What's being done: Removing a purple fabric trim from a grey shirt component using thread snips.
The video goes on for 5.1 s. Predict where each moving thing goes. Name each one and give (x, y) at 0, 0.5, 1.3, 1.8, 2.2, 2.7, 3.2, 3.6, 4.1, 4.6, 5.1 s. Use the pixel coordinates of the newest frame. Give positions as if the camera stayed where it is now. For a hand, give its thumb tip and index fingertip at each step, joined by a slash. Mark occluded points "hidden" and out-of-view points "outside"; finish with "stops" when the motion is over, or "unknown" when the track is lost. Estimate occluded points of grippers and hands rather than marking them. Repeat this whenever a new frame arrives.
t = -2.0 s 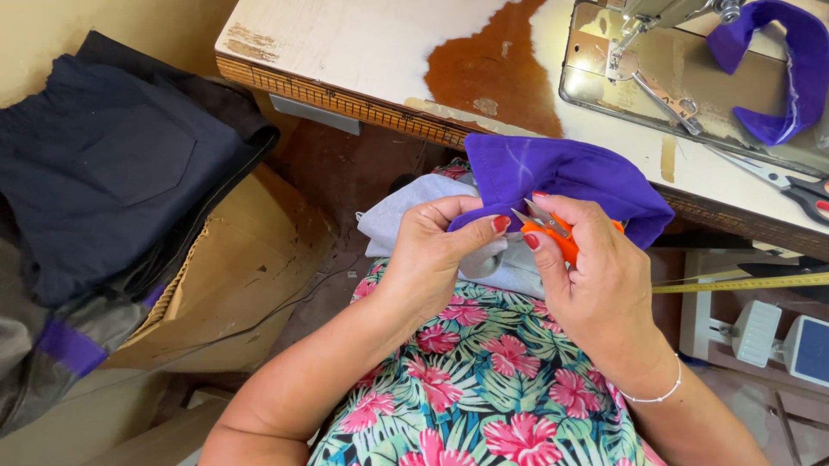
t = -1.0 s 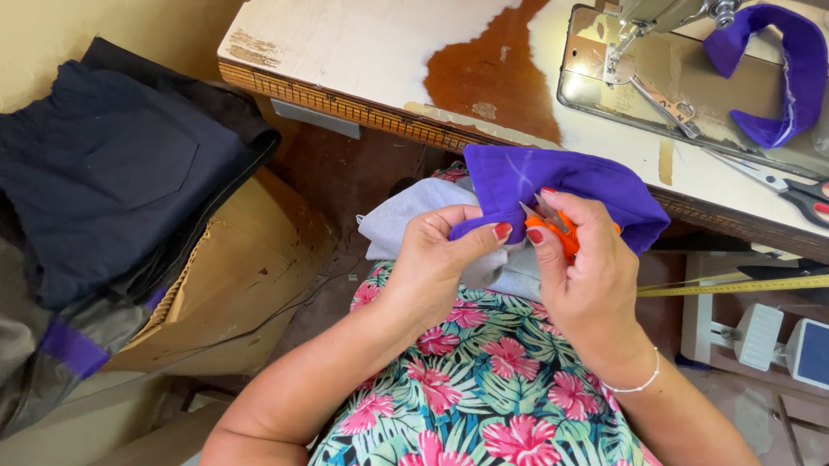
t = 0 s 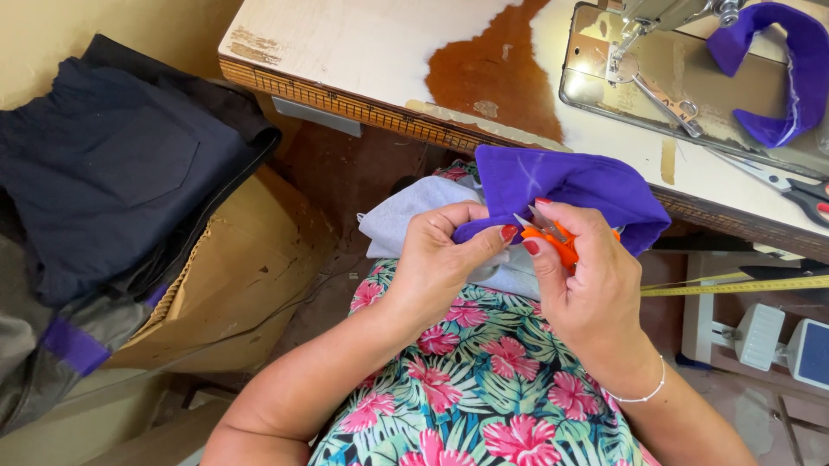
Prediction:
grey shirt piece with purple trim: (513, 212) (513, 211) (512, 217) (513, 213) (515, 220) (537, 220) (526, 221) (510, 209) (512, 215) stops
orange thread snips: (556, 241) (557, 242) (554, 252) (560, 242) (614, 253) (646, 206) (629, 200) (587, 240) (577, 244) (573, 246) (567, 247)
left hand: (514, 229)/(509, 229) (515, 227)/(509, 229) (521, 234)/(515, 239) (516, 229)/(513, 230) (508, 234)/(518, 230) (519, 220)/(516, 193) (557, 237)/(543, 220) (524, 215)/(520, 219) (523, 225)/(521, 239) (521, 227)/(513, 248) (523, 236)/(520, 240)
right hand: (534, 236)/(542, 206) (536, 240)/(542, 211) (530, 249)/(543, 216) (540, 238)/(551, 208) (543, 244)/(593, 185) (587, 187)/(616, 208) (563, 194)/(587, 195) (574, 240)/(588, 198) (559, 246)/(574, 209) (557, 248)/(571, 211) (550, 251)/(564, 213)

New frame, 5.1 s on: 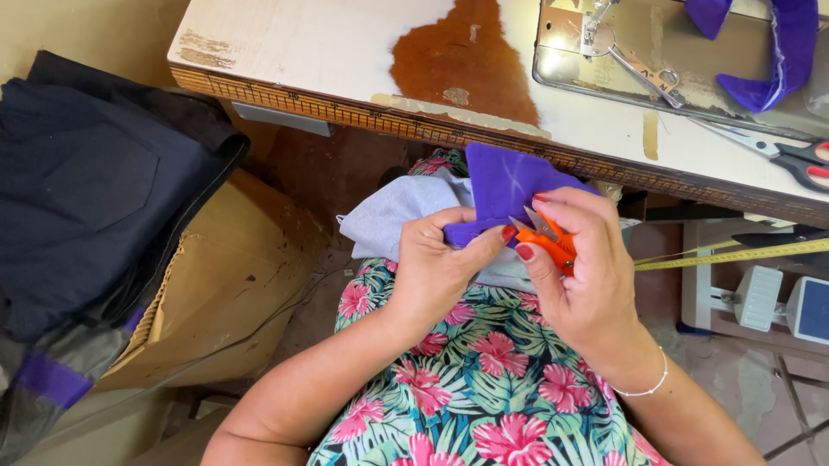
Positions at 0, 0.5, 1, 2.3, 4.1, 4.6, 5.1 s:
grey shirt piece with purple trim: (492, 215) (485, 214) (478, 211) (412, 207) (419, 207) (416, 204) (434, 206)
orange thread snips: (549, 239) (580, 259) (560, 245) (647, 261) (809, 354) (824, 319) (552, 261)
left hand: (506, 229)/(503, 233) (495, 227)/(488, 230) (470, 214)/(465, 239) (297, 151)/(299, 152) (452, 135)/(423, 136) (435, 115)/(381, 134) (476, 114)/(426, 134)
right hand: (531, 246)/(544, 204) (509, 258)/(546, 224) (519, 219)/(517, 229) (618, 254)/(612, 241) (768, 314)/(785, 333) (762, 280)/(784, 281) (523, 260)/(528, 264)

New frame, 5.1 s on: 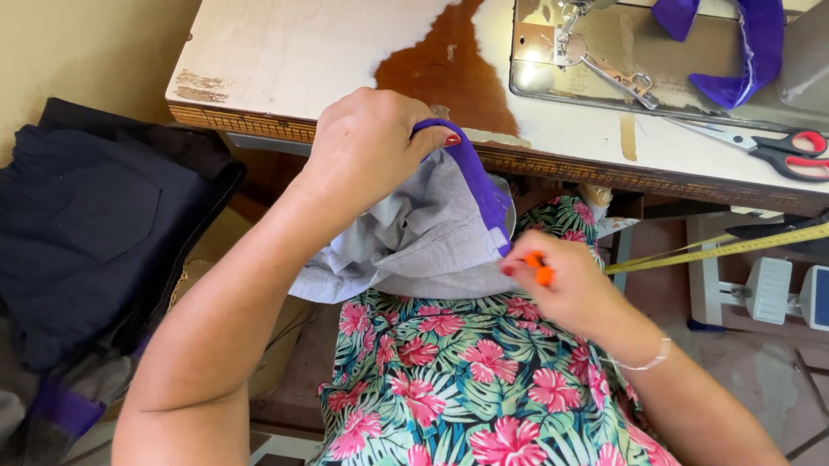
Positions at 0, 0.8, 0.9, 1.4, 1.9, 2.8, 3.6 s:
grey shirt piece with purple trim: (414, 223) (410, 212) (404, 211) (404, 211) (404, 211) (448, 244) (473, 214)
orange thread snips: (539, 268) (664, 185) (629, 191) (545, 252) (661, 215) (619, 186) (644, 154)
left hand: (452, 131)/(406, 154) (547, 228)/(540, 230) (545, 203)/(542, 216) (554, 196)/(543, 215) (494, 327)/(504, 292) (485, 229)/(507, 182) (475, 133)/(481, 158)
right hand: (511, 269)/(516, 272) (609, 176)/(613, 184) (589, 203)/(595, 181) (529, 260)/(524, 250) (634, 240)/(670, 207) (580, 197)/(559, 194) (603, 140)/(598, 136)

